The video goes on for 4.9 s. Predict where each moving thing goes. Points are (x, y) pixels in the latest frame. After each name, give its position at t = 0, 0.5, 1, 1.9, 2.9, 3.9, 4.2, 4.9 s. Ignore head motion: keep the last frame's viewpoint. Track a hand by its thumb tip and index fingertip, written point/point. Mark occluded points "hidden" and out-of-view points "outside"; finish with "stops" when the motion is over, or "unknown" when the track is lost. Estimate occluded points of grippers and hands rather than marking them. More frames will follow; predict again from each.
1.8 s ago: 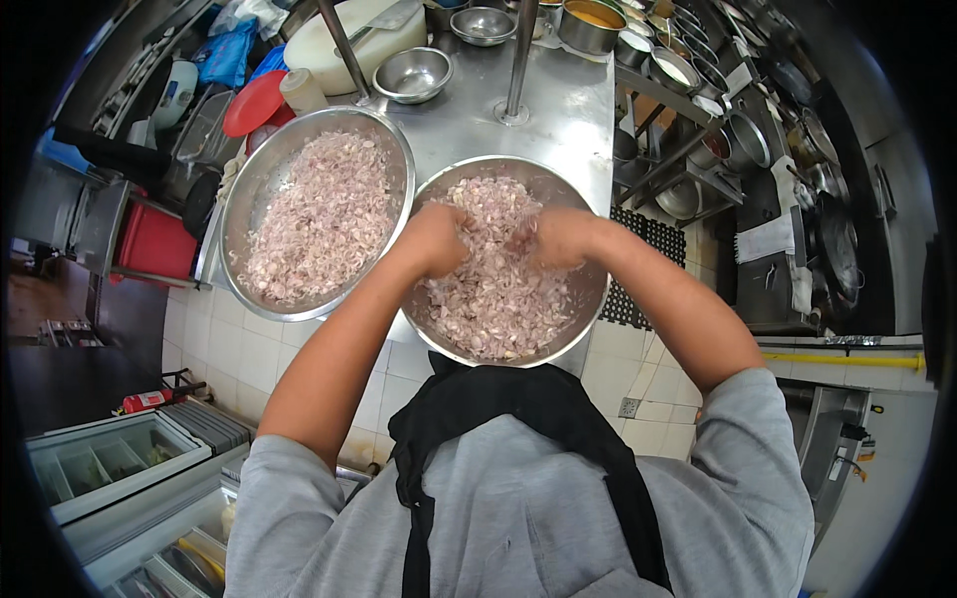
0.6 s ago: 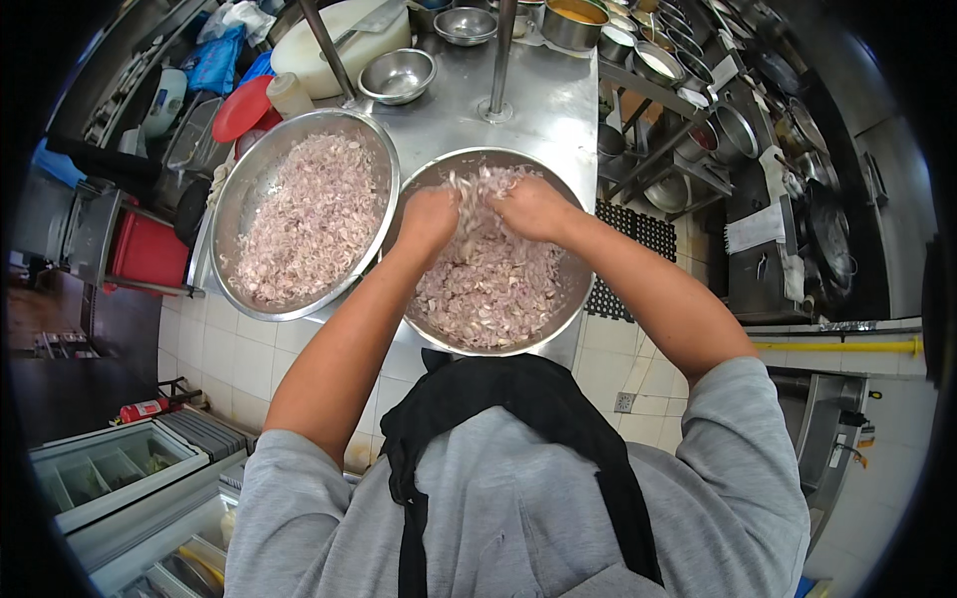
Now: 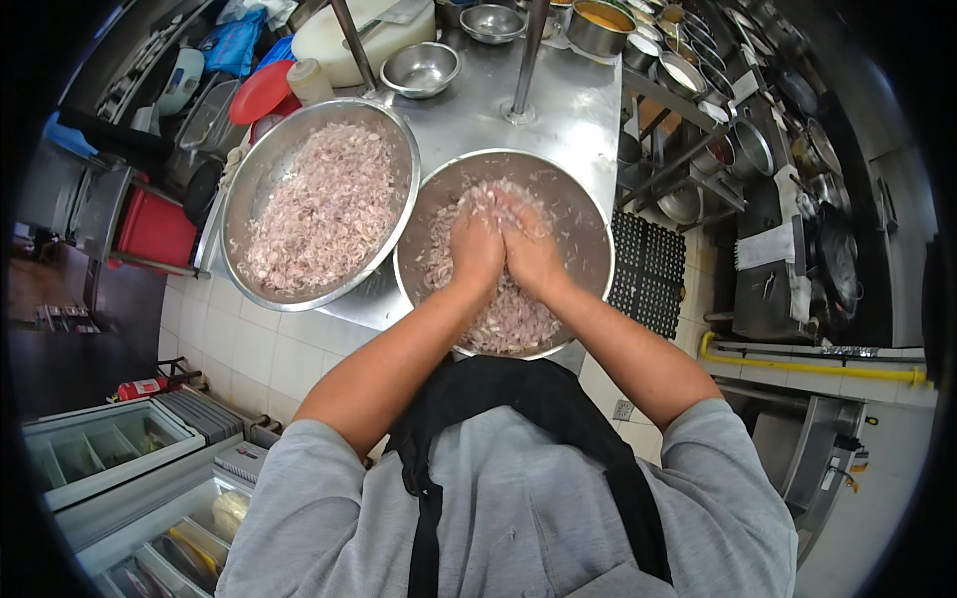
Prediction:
sliced shallots: (498, 254) (514, 239) (503, 266) (496, 265) (492, 255) (502, 252) stops
left hand: (485, 200)/(490, 200) (505, 143)/(505, 144) (464, 226)/(478, 232) (458, 242)/(481, 249) (456, 247)/(487, 257) (483, 242)/(472, 234) (455, 228)/(479, 237) (479, 239)/(470, 226)
right hand: (499, 220)/(496, 192) (524, 163)/(514, 145) (535, 236)/(534, 248) (538, 254)/(521, 273) (514, 238)/(510, 247) (537, 249)/(537, 226) (501, 211)/(516, 189) (519, 223)/(516, 201)

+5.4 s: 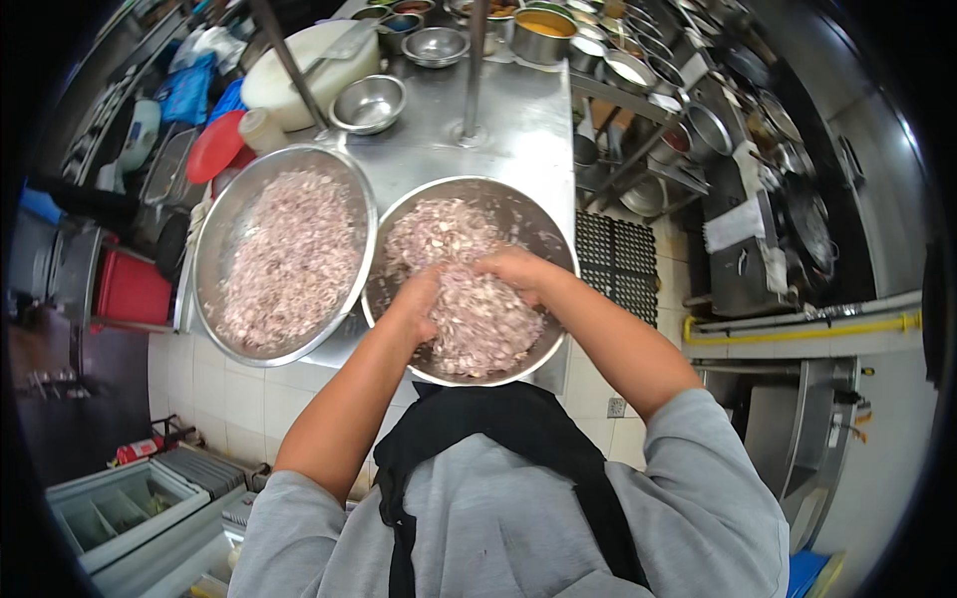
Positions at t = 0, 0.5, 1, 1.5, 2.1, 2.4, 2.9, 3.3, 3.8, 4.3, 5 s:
sliced shallots: (467, 292) (469, 287) (470, 292) (468, 286) (477, 286) (471, 280) (458, 287) (457, 286) (460, 289) (465, 266) (462, 277)
left hand: (453, 265)/(469, 270) (433, 273)/(431, 262) (432, 270)/(422, 244) (451, 231)/(435, 233) (443, 249)/(445, 257) (452, 250)/(448, 235) (431, 265)/(443, 271) (444, 264)/(443, 254) (432, 288)/(444, 298) (434, 261)/(426, 239) (444, 257)/(464, 264)
right hand: (463, 266)/(462, 268) (481, 240)/(472, 234) (521, 264)/(531, 264) (465, 248)/(458, 238) (485, 249)/(488, 266) (479, 246)/(471, 236) (498, 272)/(503, 282) (482, 265)/(475, 265) (469, 310)/(463, 317) (487, 264)/(477, 253) (466, 263)/(462, 271)

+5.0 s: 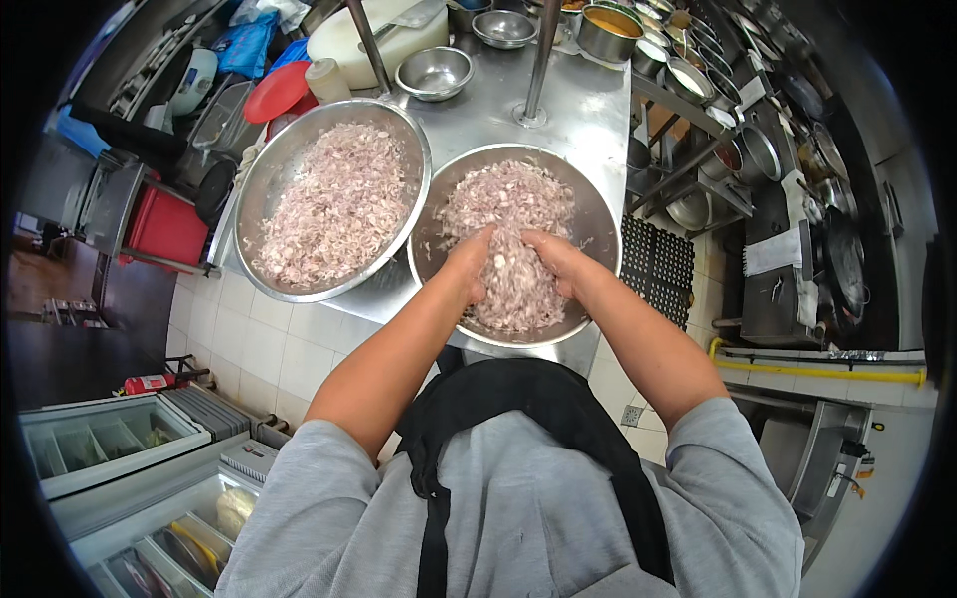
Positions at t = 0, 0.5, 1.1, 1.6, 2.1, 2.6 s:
left hand: (496, 225)/(513, 237) (514, 216)/(504, 196) (501, 222)/(505, 201) (509, 178)/(501, 181) (493, 207)/(507, 213) (499, 225)/(495, 210)
right hand: (517, 234)/(510, 244) (549, 200)/(536, 186) (561, 211)/(550, 194) (548, 180)/(557, 186) (537, 213)/(521, 202) (542, 204)/(538, 191)

